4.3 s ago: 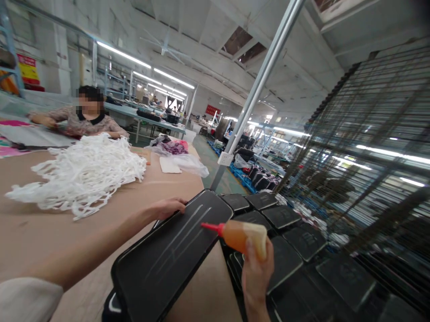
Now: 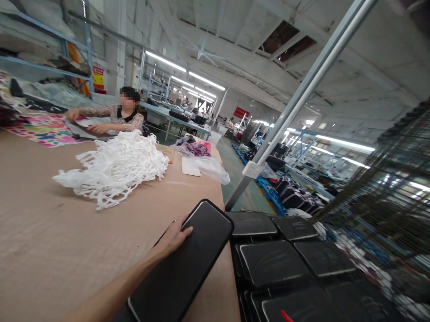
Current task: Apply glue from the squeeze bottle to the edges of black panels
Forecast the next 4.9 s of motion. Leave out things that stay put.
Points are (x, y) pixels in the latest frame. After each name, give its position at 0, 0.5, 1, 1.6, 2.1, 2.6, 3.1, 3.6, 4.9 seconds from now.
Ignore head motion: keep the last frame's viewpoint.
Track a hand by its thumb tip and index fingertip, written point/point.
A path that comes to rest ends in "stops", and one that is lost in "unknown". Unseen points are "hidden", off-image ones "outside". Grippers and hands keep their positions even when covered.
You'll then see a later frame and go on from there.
glue squeeze bottle with red nozzle: hidden (329, 305) (280, 274) (283, 300) outside (305, 321) outside outside outside
black panel with white border: (183, 264) (176, 288) (158, 315) outside outside outside outside (129, 317) (132, 284)
left hand: (191, 228)/(194, 217) (212, 277)/(212, 275) outside/(206, 321) outside outside outside/(184, 312) (184, 289)/(178, 285) (185, 278)/(176, 278) (182, 241)/(176, 247)

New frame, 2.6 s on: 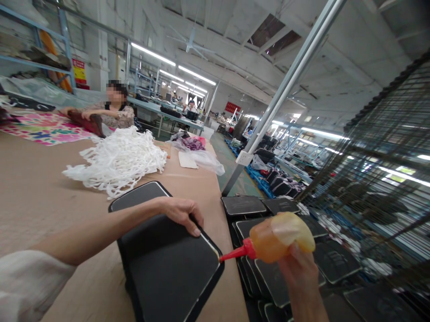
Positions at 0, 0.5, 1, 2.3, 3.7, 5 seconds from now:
glue squeeze bottle with red nozzle: (277, 239) (278, 248) (277, 254) (280, 264) (264, 249) (255, 254)
black panel with white border: (167, 258) (163, 250) (164, 249) (159, 237) (161, 259) (175, 250)
left hand: (203, 240)/(202, 242) (200, 228)/(194, 232) (200, 224)/(192, 228) (193, 207)/(187, 214) (192, 207)/(191, 214) (192, 207)/(191, 211)
right hand: (290, 239)/(289, 218) (292, 250)/(297, 237) (287, 256)/(292, 244) (280, 268)/(296, 262) (272, 250)/(278, 246) (262, 258)/(267, 246)

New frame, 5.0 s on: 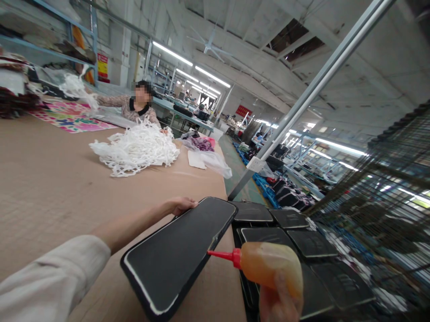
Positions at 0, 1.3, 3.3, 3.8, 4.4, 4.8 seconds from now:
glue squeeze bottle with red nozzle: (267, 266) (263, 275) (259, 289) (247, 268) (236, 250) (230, 241)
black panel with white border: (183, 249) (185, 236) hidden (199, 217) (201, 200) (213, 211)
left hand: (202, 207)/(201, 212) (194, 204)/(193, 206) unknown
right hand: (276, 272)/(281, 259) (268, 280)/(275, 264) (263, 294)/(290, 295) unknown

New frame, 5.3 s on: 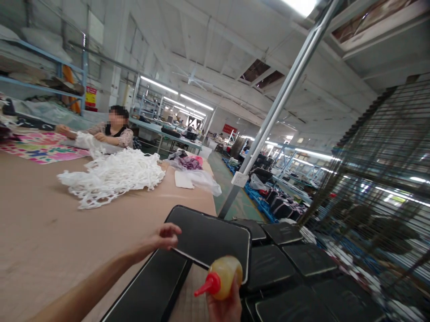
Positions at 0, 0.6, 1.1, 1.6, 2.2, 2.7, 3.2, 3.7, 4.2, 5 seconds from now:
glue squeeze bottle with red nozzle: (223, 277) (216, 284) (274, 292) (270, 273) (270, 285) (280, 302) (275, 302) (270, 301) (260, 302) (252, 305)
black panel with white border: (208, 240) (193, 244) (162, 250) (154, 265) (148, 268) (149, 268) (152, 278) (156, 281) (160, 282) (174, 271)
left hand: (179, 245)/(181, 236) (202, 228)/(211, 228) (177, 230)/(185, 230) (175, 229)/(187, 223) (166, 240)/(180, 239) (166, 243)/(179, 245) (177, 243)/(187, 243) (182, 244)/(189, 246) (186, 242)/(191, 245) (190, 238)/(192, 242)
right hand: (236, 278)/(226, 271) (230, 280)/(218, 271) (289, 298)/(279, 285) (279, 275)/(283, 257) (282, 290)/(283, 266) (282, 311)/(296, 304) unknown

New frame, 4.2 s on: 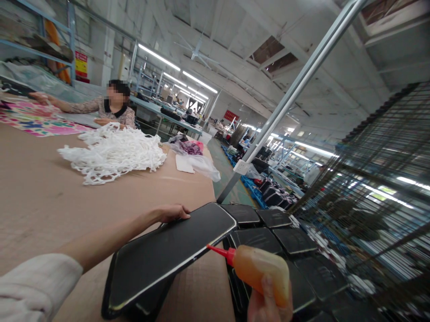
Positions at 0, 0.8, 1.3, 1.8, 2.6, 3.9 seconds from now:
glue squeeze bottle with red nozzle: (259, 271) (252, 273) (250, 277) (242, 279) (246, 246) (227, 271)
black panel with white border: (169, 252) (180, 244) (184, 241) (183, 240) (177, 257) (186, 250)
left hand: (192, 221)/(196, 223) (196, 217)/(197, 221) (196, 215)/(195, 218) (194, 213)/(193, 216) (189, 223)/(197, 222) (197, 220)/(204, 217)
right hand: (265, 272)/(278, 268) (262, 276)/(266, 266) (263, 278)/(266, 270) (248, 286)/(248, 274) (253, 251)/(259, 248) (244, 269)/(249, 259)

